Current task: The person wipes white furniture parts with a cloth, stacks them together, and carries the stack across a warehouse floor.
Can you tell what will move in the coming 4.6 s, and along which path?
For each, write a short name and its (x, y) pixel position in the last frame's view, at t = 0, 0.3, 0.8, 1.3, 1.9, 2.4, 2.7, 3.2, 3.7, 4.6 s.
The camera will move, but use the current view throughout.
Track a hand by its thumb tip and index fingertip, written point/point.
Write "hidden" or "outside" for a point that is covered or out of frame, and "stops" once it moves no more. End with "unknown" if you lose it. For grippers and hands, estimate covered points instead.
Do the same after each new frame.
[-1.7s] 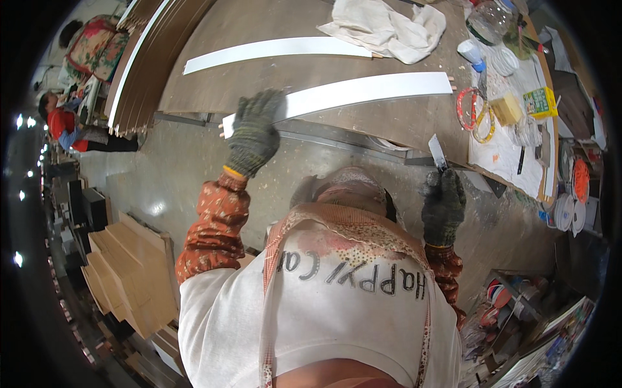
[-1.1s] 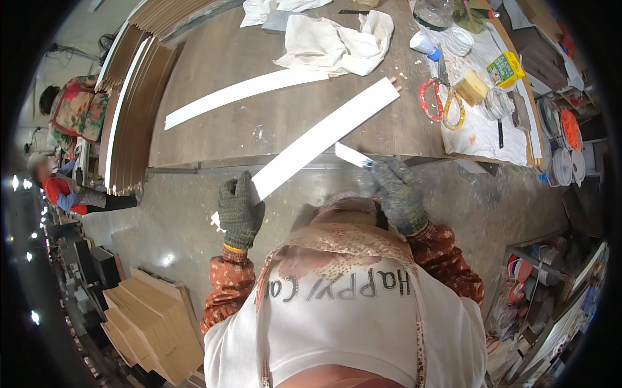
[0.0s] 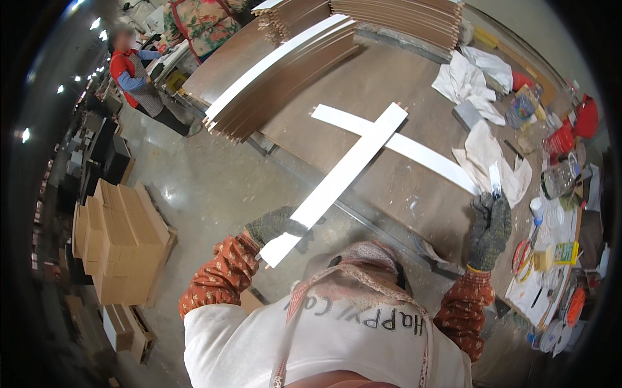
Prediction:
white slat with dowel ends: (342, 177) (340, 156) (263, 52) (277, 52) stops
white slat with dowel ends: (400, 145) (400, 145) (400, 145) (400, 145) (399, 151) (380, 172) (364, 146) (366, 137) (361, 147) (357, 166)
metal scraper blade: (496, 180) (480, 156) (457, 149) (453, 169) (458, 189) (493, 198) (490, 173) (546, 296) hidden hidden
cream wiping cloth: (491, 163) (491, 163) (491, 163) (491, 163) (491, 163) (491, 163) (491, 163) (491, 163) (491, 163) (380, 118)
left hand: (305, 230)/(317, 223) (304, 225)/(294, 193) (229, 120)/(219, 93) (242, 95)/(241, 62) (356, 143)/(368, 119) (308, 168)/(317, 142) (297, 185)/(292, 161) (308, 184)/(300, 158) (292, 202)/(284, 170) (300, 221)/(286, 195)
right hand: (494, 204)/(492, 191) (483, 176)/(477, 168) (469, 167)/(459, 161) (460, 188)/(453, 180) (462, 211)/(454, 204) (494, 217)/(486, 209) (498, 195)/(490, 188) (556, 300)/(557, 298) (509, 198)/(532, 179) (412, 129)/(403, 114)

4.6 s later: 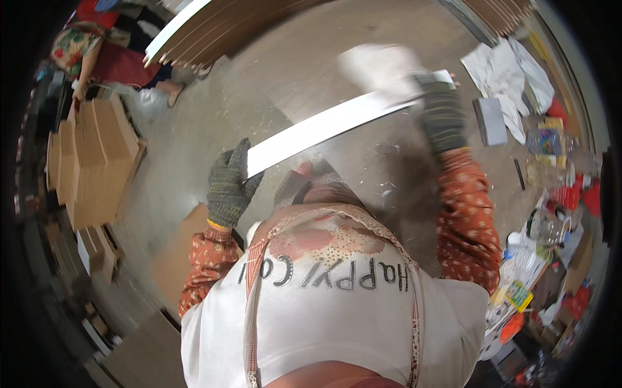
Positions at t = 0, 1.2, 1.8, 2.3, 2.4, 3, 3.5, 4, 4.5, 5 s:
white slat with dowel ends: (338, 119) (325, 113) (286, 95) (302, 102) (297, 99) (365, 28) (83, 163) (90, 268) (87, 192) (167, 90)
cream wiping cloth: (384, 71) (337, 70) (437, 36) (373, 47) (378, 52) (387, 120) (311, 121) (237, 117) (381, 83) (477, 134)
left hand: (257, 170)/(244, 140) (248, 172)/(251, 154) (182, 166)/(173, 139) (206, 161)/(211, 162) (188, 154)/(196, 150) (393, 67)/(395, 26) (103, 142)/(109, 107) (94, 253)/(78, 235) (94, 179)/(86, 156) (196, 69)/(227, 27)
right hand: (419, 98)/(414, 76) (374, 101)/(358, 74) (443, 59)/(444, 39) (392, 80)/(379, 53) (395, 92)/(381, 59) (421, 153)/(424, 127) (357, 120)/(355, 100) (272, 109)/(255, 102) (374, 109)/(374, 97) (457, 195)/(497, 183)

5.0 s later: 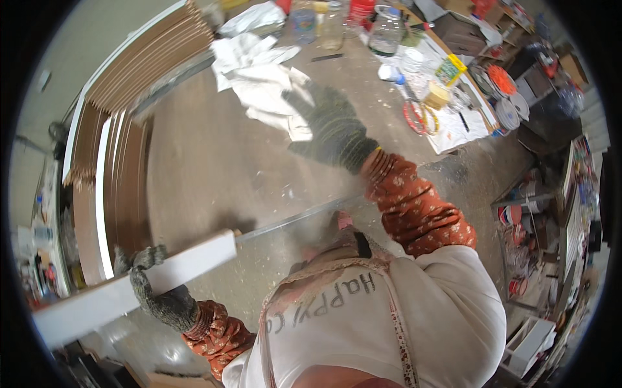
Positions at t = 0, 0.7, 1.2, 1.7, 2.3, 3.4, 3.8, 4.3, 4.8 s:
white slat with dowel ends: (134, 289) (223, 188) (234, 184) (235, 186) (229, 187) (240, 215) (242, 216) (240, 212) (239, 208)
metal scraper blade: hidden hidden hidden (325, 202) (285, 233) (279, 244) (280, 247) (275, 242) (284, 247)
cream wiping cloth: (274, 99) (267, 128) stops
left hand: (136, 272)/(126, 247) (213, 184)/(203, 189) (233, 236)/(228, 232) (270, 226)/(254, 223) (237, 200)/(216, 187) (244, 194)/(224, 169) stops
right hand: (295, 136)/(290, 99) (453, 102)/(452, 94) (469, 81)/(465, 78) (345, 190)/(342, 183) (302, 225)/(295, 220) (296, 245)/(284, 241) (301, 252)/(288, 244) (295, 241)/(282, 238) (306, 247)/(286, 240)

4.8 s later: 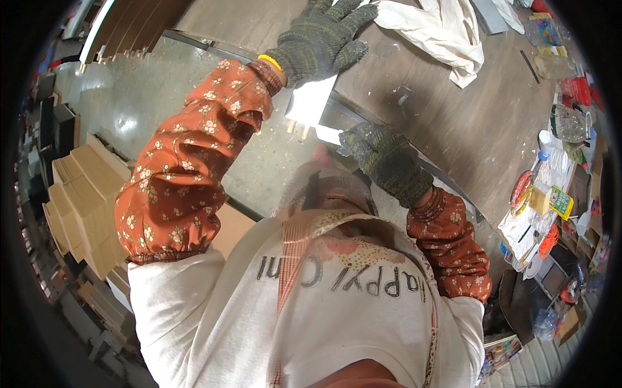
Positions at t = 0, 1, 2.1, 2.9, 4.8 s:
white slat with dowel ends: (327, 50) (322, 26) (305, 57) (295, 44) (424, 86)
metal scraper blade: (330, 135) (403, 138) (302, 189) (316, 171) (456, 167)
left hand: (360, 44)/(369, 4) (306, 92)/(294, 40) (283, 61)/(307, 63) (275, 120)/(283, 81) (446, 79)/(443, 31)
right hand: (349, 159)/(341, 131) (415, 160)/(412, 153) (326, 218)/(322, 187) (345, 189)/(342, 170) (437, 190)/(455, 171)

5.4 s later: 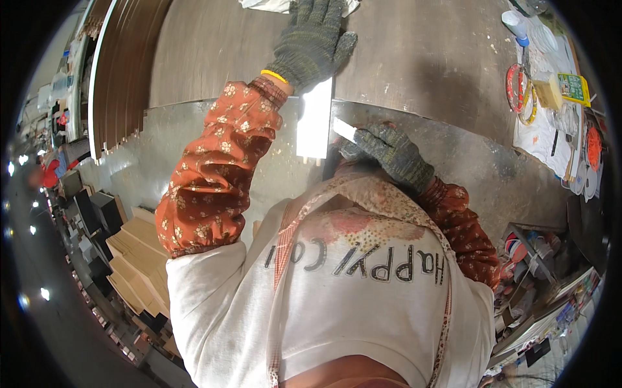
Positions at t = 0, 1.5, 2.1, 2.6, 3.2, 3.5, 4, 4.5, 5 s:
white slat with dowel ends: (320, 63) (315, 65) (322, 64) (322, 58) (324, 54) (325, 52) (327, 53) (325, 54) (339, 54)
metal scraper blade: (345, 130) (346, 131) (346, 130) (352, 137) (348, 116) (350, 107) (357, 121) (342, 129) (380, 112)
right hand: (367, 149)/(356, 134) (368, 143)/(356, 123) (367, 141)/(359, 128) (375, 151)/(363, 138) (371, 133)/(361, 113) (371, 133)/(364, 105) (374, 136)/(374, 115) (355, 146)/(352, 120) (344, 123)/(337, 103)

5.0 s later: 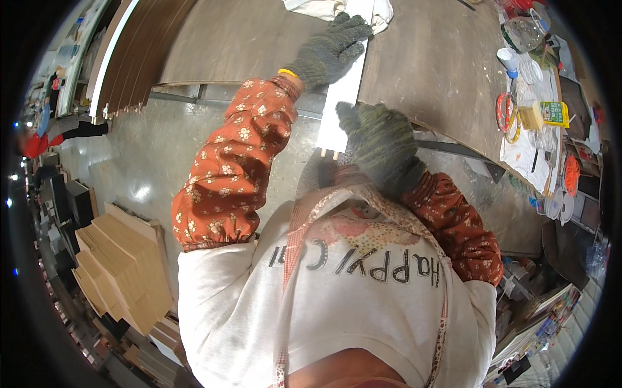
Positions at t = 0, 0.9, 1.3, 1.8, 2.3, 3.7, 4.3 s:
white slat with dowel ends: (350, 66) (341, 45) (337, 39) (338, 34) (307, 89) (80, 47) (129, 10)
metal scraper blade: (385, 120) (447, 103) (560, 151) hidden hidden hidden hidden
cream wiping cloth: (340, 10) (340, 10) (340, 10) (340, 10) outside (156, 8) outside
left hand: (361, 48)/(368, 31) (318, 124)/(325, 120) (316, 115)/(322, 117) (343, 130)/(312, 126) (312, 198)/(287, 191) (93, 136)/(85, 130) (111, 89)/(104, 69)
right hand: (348, 129)/(344, 110) (453, 122)/(466, 110) (558, 158)/(565, 159) (441, 30)/outside outside (161, 13)/(162, 10) outside

